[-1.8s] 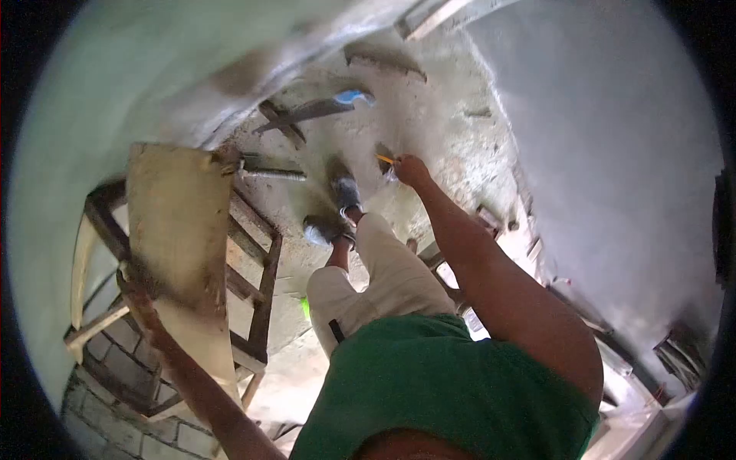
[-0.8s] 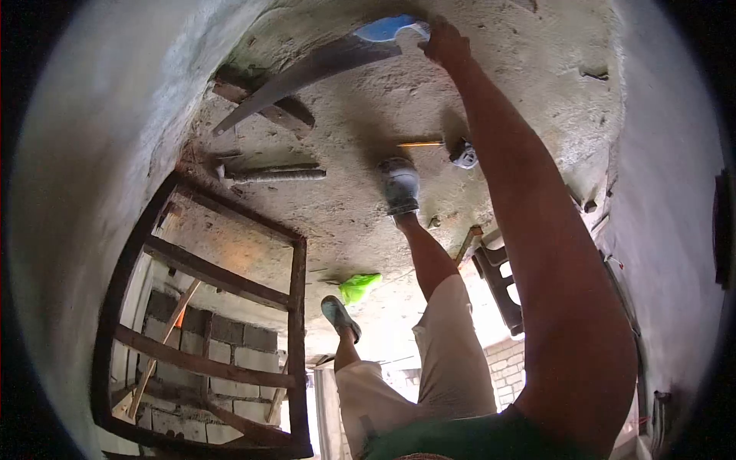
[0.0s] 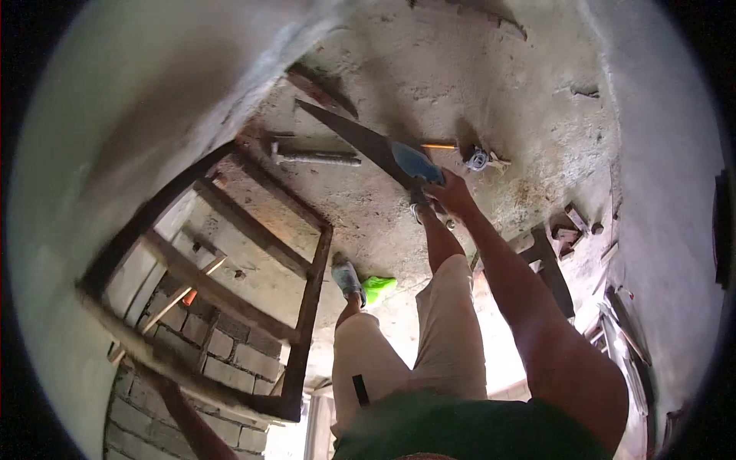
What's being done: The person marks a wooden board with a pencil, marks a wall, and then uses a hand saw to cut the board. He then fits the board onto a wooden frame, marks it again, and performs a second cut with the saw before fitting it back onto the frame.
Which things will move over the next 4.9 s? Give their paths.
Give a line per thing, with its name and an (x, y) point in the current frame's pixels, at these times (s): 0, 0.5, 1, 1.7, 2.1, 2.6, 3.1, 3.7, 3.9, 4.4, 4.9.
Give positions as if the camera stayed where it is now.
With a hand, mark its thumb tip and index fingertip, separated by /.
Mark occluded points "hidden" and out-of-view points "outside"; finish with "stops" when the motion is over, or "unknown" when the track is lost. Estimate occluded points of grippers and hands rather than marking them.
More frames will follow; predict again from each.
hand saw with blue handle: (377, 149) (391, 420) outside outside outside outside outside outside outside outside outside
plywood board: (176, 383) (212, 398) (223, 392) (243, 396) (246, 403) (259, 394) (260, 396) (264, 409) (263, 418) (259, 419) (254, 400)
right hand: (427, 184)/(430, 174) (447, 427)/(454, 421) outside outside outside outside outside outside outside outside outside

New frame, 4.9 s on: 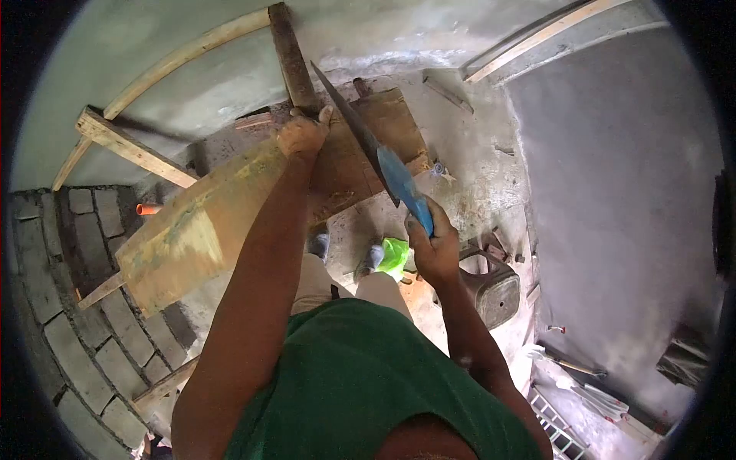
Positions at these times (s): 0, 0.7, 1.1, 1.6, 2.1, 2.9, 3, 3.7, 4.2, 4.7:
hand saw with blue handle: (371, 147) (372, 140) (346, 116) (354, 129) (369, 154) (358, 133) (377, 156) (382, 157) (347, 120) (330, 96)
left hand: (332, 106)/(297, 121) (336, 105)/(300, 121) (332, 108)/(301, 125) (316, 103)/(300, 114) (313, 101)/(300, 117) (320, 101)/(304, 87) stops
right hand: (411, 217)/(420, 193) (404, 201)/(412, 176) (374, 164)/(381, 146) (394, 184)/(401, 168) (414, 209)/(420, 188) (406, 183)/(406, 168) (433, 215)/(429, 201) (436, 223)/(437, 201) (392, 166)/(396, 154) (360, 122)/(371, 116)

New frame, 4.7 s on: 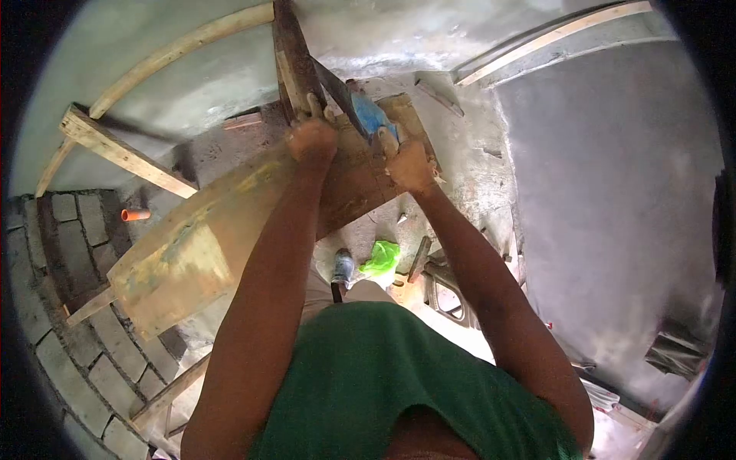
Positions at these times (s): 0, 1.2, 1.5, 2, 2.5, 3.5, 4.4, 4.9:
hand saw with blue handle: (348, 103) (386, 140) (376, 131) (425, 179) (359, 107) (406, 165) (361, 102) (401, 164)
plywood board: (265, 207) (273, 207) (272, 202) (278, 207) (274, 203) (272, 205) (270, 201) (281, 198)
left hand: (330, 110)/(312, 95) (343, 134)/(329, 112) (344, 133)/(328, 111) (341, 129)/(325, 108) (341, 128)/(326, 107) (339, 128)/(323, 107) (341, 123)/(327, 102) (343, 130)/(327, 111)
right hand: (381, 133)/(389, 126) (433, 204)/(437, 179) (422, 193)/(420, 170) (484, 232)/(474, 216) (391, 151)/(391, 135) (463, 224)/(457, 207) (388, 132)/(391, 121) (439, 234)/(438, 214)

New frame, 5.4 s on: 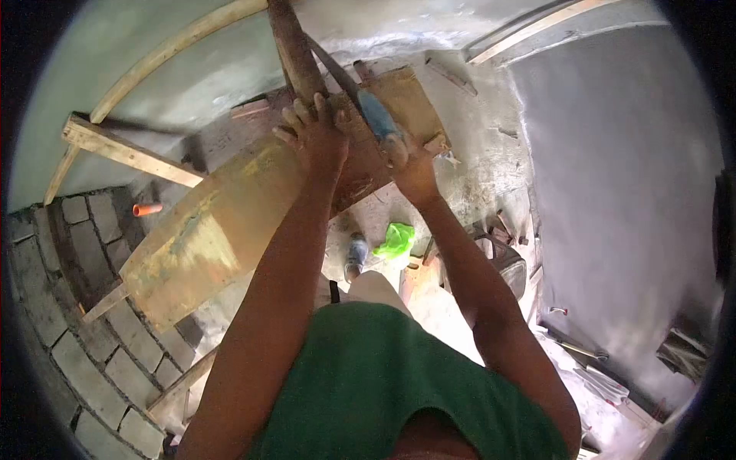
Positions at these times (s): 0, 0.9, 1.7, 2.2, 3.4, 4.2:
hand saw with blue handle: (354, 92) (354, 87) (343, 80) (366, 85) (343, 102) (344, 101)
plywood board: (274, 195) (243, 215) (208, 255) (231, 222) (267, 198) (270, 201)
left hand: (342, 110)/(318, 91) (323, 120)/(290, 100) (184, 247)/(161, 243) (192, 209)/(164, 201) (342, 123)/(329, 100) (342, 121)/(331, 98)
right hand: (386, 137)/(391, 118) (409, 137)/(407, 127) (392, 151)/(394, 133) (405, 150)/(405, 141) (379, 152)/(380, 140) (372, 147)/(377, 138)

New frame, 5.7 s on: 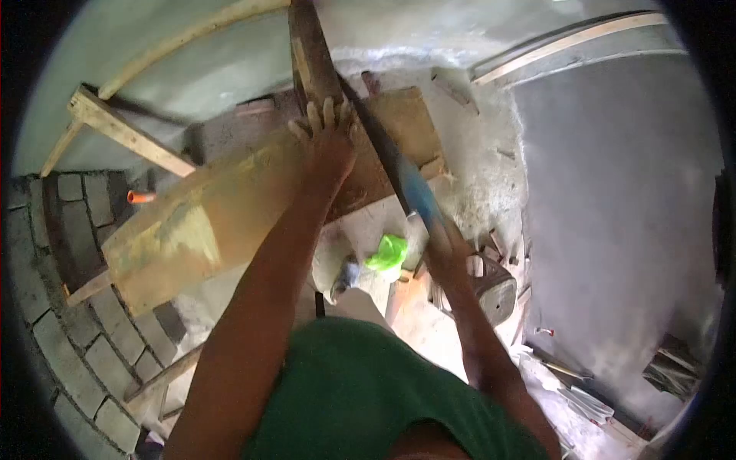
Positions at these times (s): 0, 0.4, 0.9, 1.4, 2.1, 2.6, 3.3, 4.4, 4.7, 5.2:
hand saw with blue handle: (391, 159) (356, 95) (416, 205) (366, 105) (361, 103) (370, 107) (439, 169) (443, 172) (580, 212) (549, 253)
plywood board: (270, 195) (270, 199) (272, 191) (272, 199) (270, 195) (271, 193) (280, 195) (275, 189) (277, 169) (144, 200)
left hand: (352, 122)/(343, 97) (353, 124)/(346, 101) (354, 124)/(347, 102) (354, 122)/(345, 100) (352, 126)/(345, 101) (360, 131)/(357, 109) (363, 144)/(349, 108) (279, 156)/(260, 141) (211, 171)/(192, 164) (33, 248)/(37, 196)
right hand: (421, 226)/(428, 203) (378, 125)/(388, 117) (457, 281)/(454, 262) (389, 146)/(393, 132) (389, 146)/(392, 132) (390, 153)/(405, 136) (454, 254)/(460, 237) (462, 254)/(463, 242) (550, 305)/(540, 308) (532, 309)/(524, 312)

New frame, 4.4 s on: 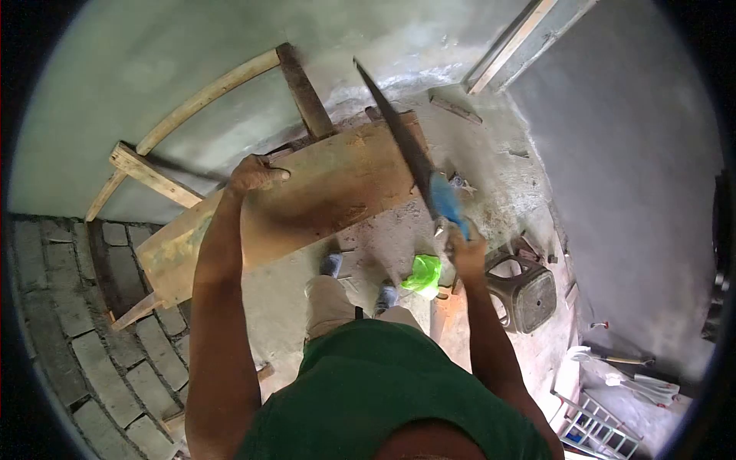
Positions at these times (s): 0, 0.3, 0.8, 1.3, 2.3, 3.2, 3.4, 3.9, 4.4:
hand saw with blue handle: (416, 159) (542, 147) (542, 208) (536, 213) (396, 154) (294, 228) (254, 264) (219, 268) (231, 268)
plywood board: (287, 201) (275, 171) (184, 196) (278, 207) (268, 204) (282, 199) (278, 201) (265, 211) (258, 209)
left hand: (285, 173)/(272, 167) (229, 174)/(217, 173) (100, 211)/(104, 190) (281, 225)/(286, 223) (207, 291)/(217, 292) (220, 278)/(204, 286) (223, 276)/(208, 283) (209, 248)/(208, 244) (209, 231)/(212, 240)
right hand: (453, 227)/(454, 217) (548, 250)/(540, 257) (546, 272)/(538, 278) (545, 278)/(537, 285) (427, 190)/(431, 202) (380, 259)/(375, 243) (316, 283)/(313, 273) (267, 300)/(264, 282) (275, 309)/(278, 287)

